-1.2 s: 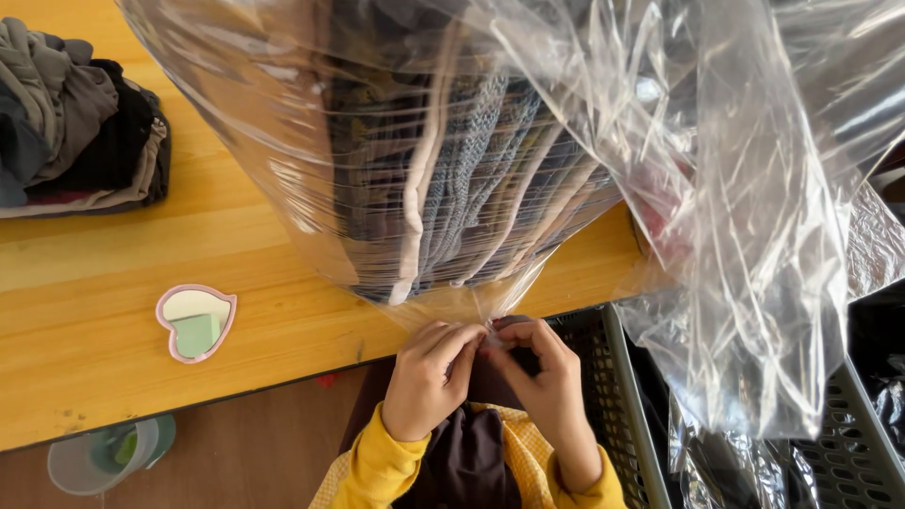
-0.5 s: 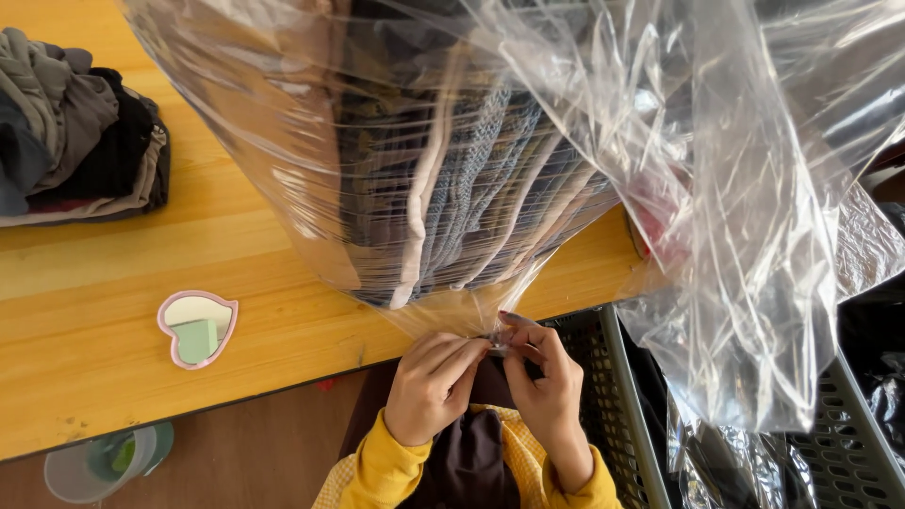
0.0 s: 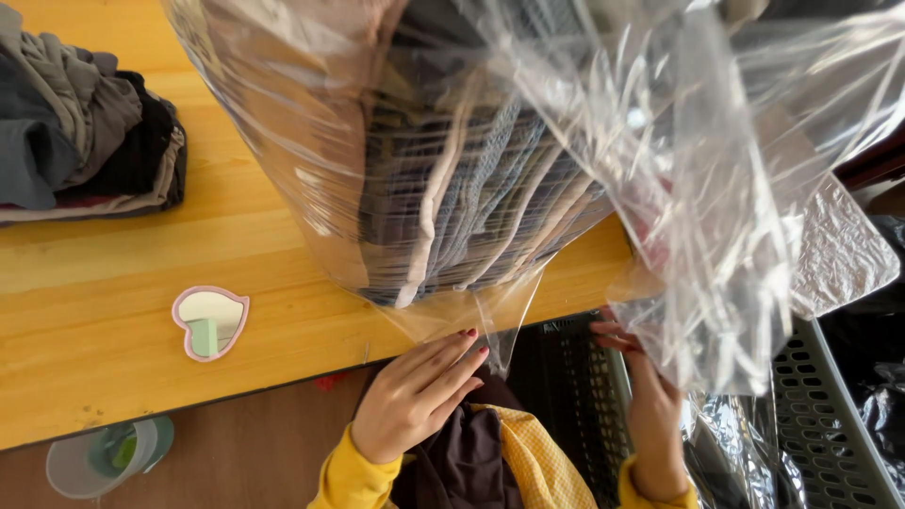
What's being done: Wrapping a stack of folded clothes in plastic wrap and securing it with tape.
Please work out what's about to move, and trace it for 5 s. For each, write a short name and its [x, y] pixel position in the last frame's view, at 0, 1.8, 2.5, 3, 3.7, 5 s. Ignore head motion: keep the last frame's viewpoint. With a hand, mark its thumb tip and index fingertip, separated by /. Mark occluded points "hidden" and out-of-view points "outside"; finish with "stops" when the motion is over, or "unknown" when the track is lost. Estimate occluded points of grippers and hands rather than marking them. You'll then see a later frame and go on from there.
stack of folded clothes in clear plastic: [431, 148] outside outside outside outside outside
left hand: [473, 374]/[475, 344] [538, 233]/[585, 186] [519, 158]/[589, 99] [522, 218]/[592, 156] [446, 162]/outside [546, 118]/[606, 68]

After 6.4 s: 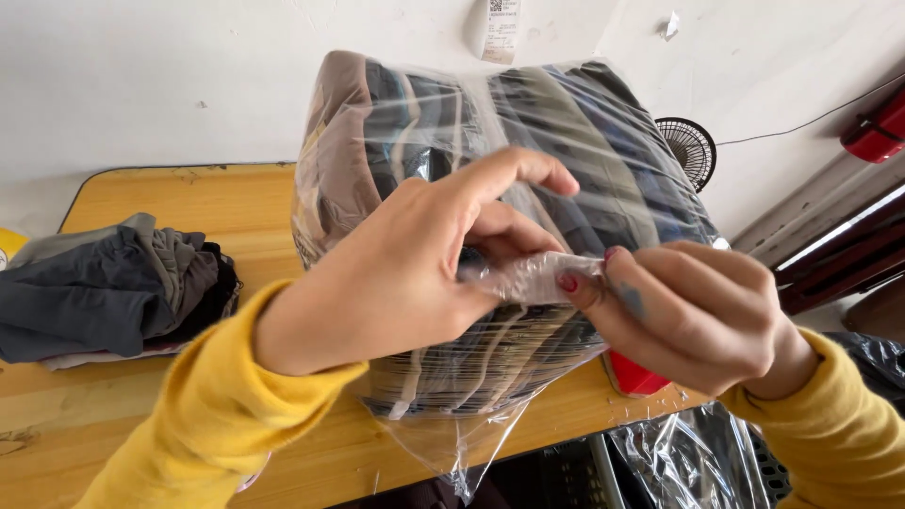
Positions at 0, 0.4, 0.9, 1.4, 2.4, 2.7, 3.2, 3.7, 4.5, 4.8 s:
left hand: [513, 296]/[564, 189] [546, 311]/[568, 250] [504, 324]/[520, 284] [466, 361]/[496, 326] [505, 288]/[510, 265] [459, 297]/[460, 282] [422, 309]/[436, 300] [420, 331]/[442, 310] [506, 317]/[534, 266] [511, 311]/[539, 265]
right hand: [589, 303]/[581, 290] [613, 359]/[599, 298] [592, 323]/[602, 319] [612, 341]/[606, 351] [540, 305]/[563, 274] [544, 303]/[563, 290] [560, 311]/[577, 289] [562, 315]/[566, 310] [608, 344]/[600, 270] [610, 326]/[608, 297]

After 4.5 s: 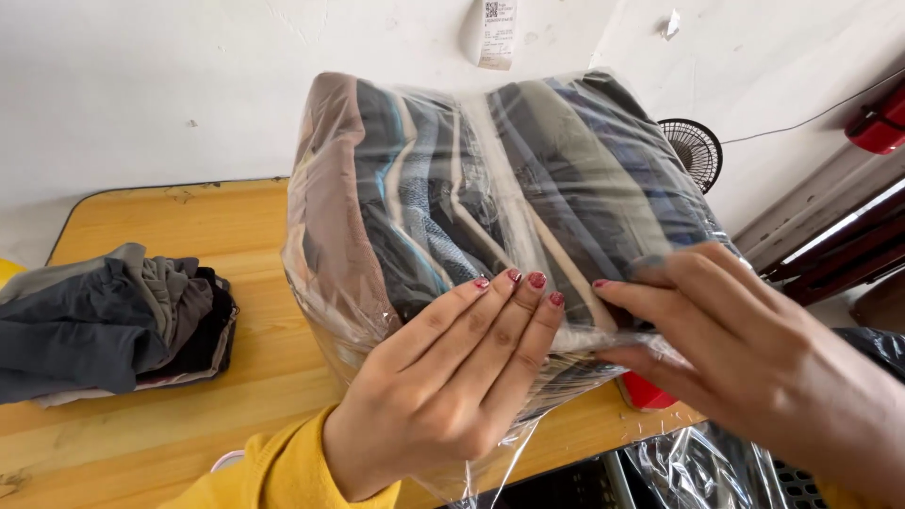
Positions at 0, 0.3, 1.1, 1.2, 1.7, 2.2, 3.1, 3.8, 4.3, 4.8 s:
left hand: [514, 348]/[544, 294] [519, 342]/[549, 292] [507, 357]/[536, 307] [504, 365]/[527, 316] [537, 358]/[530, 346] [523, 336]/[528, 320] [547, 344]/[562, 297] [537, 332]/[556, 296] [537, 336]/[552, 305] [529, 333]/[547, 294]
right hand: [622, 369]/[612, 292] [623, 349]/[621, 320] [686, 360]/[673, 364] [678, 353]/[672, 357] [619, 349]/[666, 328] [570, 360]/[574, 308] [608, 340]/[613, 315] [670, 348]/[678, 306] [712, 359]/[711, 334] [771, 331]/[747, 333]

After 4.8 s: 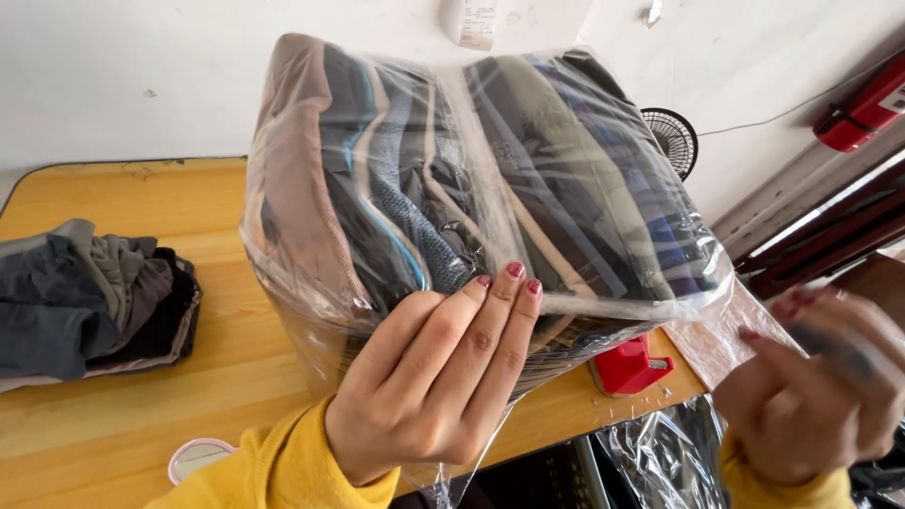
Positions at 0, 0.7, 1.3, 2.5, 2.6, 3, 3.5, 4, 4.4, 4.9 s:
stack of folded clothes in clear plastic: [474, 212] [485, 228] [485, 242] [490, 248] [490, 251] [493, 246] [481, 237] [474, 230] [462, 227] [443, 215]
left hand: [498, 319]/[517, 280] [451, 341]/[477, 300] [385, 331]/[380, 352] [448, 347]/[462, 342] [426, 362]/[451, 343] [412, 397]/[442, 359] [529, 366]/[535, 294] [508, 357]/[542, 303] [492, 346]/[532, 297] [573, 375]/[537, 280]
right hand: [742, 321]/[719, 323] [549, 312]/[551, 296] [547, 313]/[554, 293] [555, 334]/[552, 323] [557, 340]/[553, 334] [554, 336]/[557, 339] [580, 347]/[574, 308] [639, 364]/[654, 333] [705, 323]/[728, 319] [542, 355]/[622, 299]

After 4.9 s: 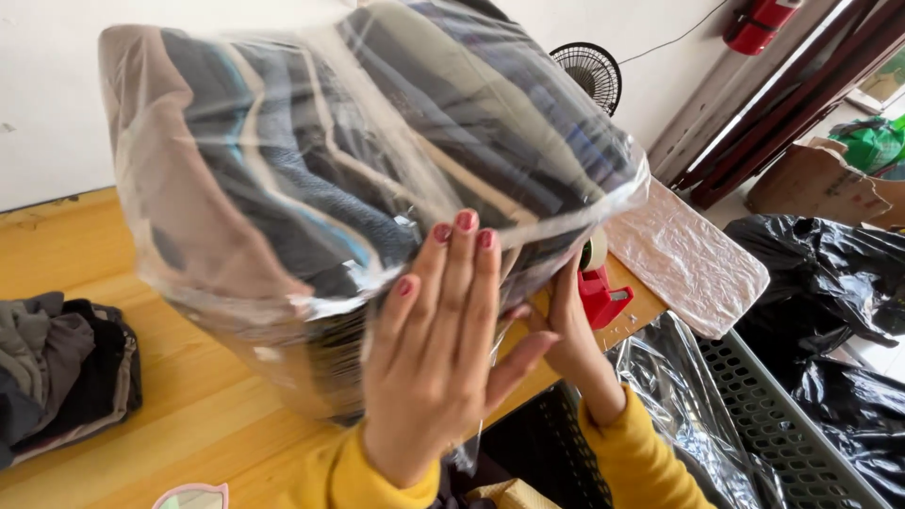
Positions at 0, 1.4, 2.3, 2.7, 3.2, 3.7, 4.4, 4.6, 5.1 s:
stack of folded clothes in clear plastic: [375, 191] [349, 182] [365, 189] [383, 193] [380, 191] [387, 200] [369, 206] stops
red tape dispenser: [597, 286] [597, 286] [597, 286] [597, 286] [597, 286] [597, 286] [586, 273] [581, 264] [580, 261]
short piece of clear tape: hidden hidden [616, 340] [559, 323] [479, 251] hidden hidden hidden hidden
left hand: [537, 311]/[480, 229] [518, 284]/[485, 228] [496, 285]/[491, 222] [482, 286]/[475, 242] [468, 290]/[455, 250] [466, 305]/[481, 225] [612, 340]/[576, 290] [602, 328]/[583, 294] [603, 323]/[582, 297]
right hand: [512, 305]/[571, 231] [683, 283]/[666, 286] [635, 339]/[623, 340] [584, 289]/[565, 304] [498, 264]/[505, 320] [643, 309]/[650, 303] [613, 302]/[608, 302] [613, 305]/[613, 311] [644, 447]/[648, 460]

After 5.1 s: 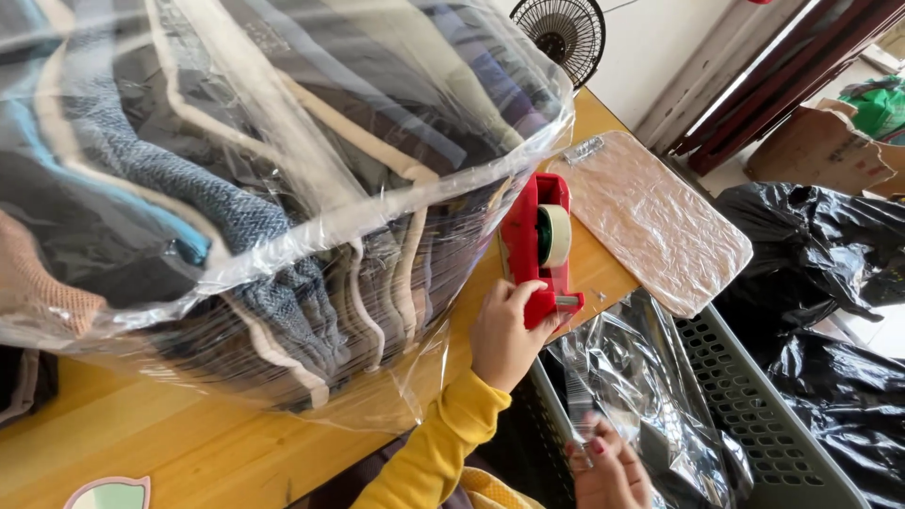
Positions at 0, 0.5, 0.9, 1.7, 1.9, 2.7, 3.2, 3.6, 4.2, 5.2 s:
stack of folded clothes in clear plastic: [276, 184] [276, 184] [276, 184] [266, 168] [270, 171] [251, 181] [290, 172] [321, 170] [324, 178] [274, 201]
red tape dispenser: [540, 247] [542, 249] [529, 275] [529, 275] [529, 275] [529, 275] [529, 275] [529, 275] [529, 275] [539, 258]
long strip of clear tape: [577, 385] [545, 388] [585, 368] [457, 220] [458, 218] [433, 215] hidden hidden hidden hidden
left hand: [562, 315]/[542, 286] [557, 320]/[545, 292] [540, 351]/[529, 331] [333, 289]/[306, 287] [332, 279]/[320, 267] [322, 302]/[287, 290] [117, 454]/outside [122, 364]/[132, 316] [143, 362]/[192, 333] [550, 322]/[531, 293]
right hand: [602, 443]/[606, 457] [567, 442]/[566, 449] [627, 372]/[622, 374] [576, 168]/[588, 133] [576, 170]/[589, 133] [614, 145]/[626, 82] [286, 437]/[295, 256] [271, 305]/[262, 288] [346, 340]/[320, 322] [609, 361]/[607, 371]

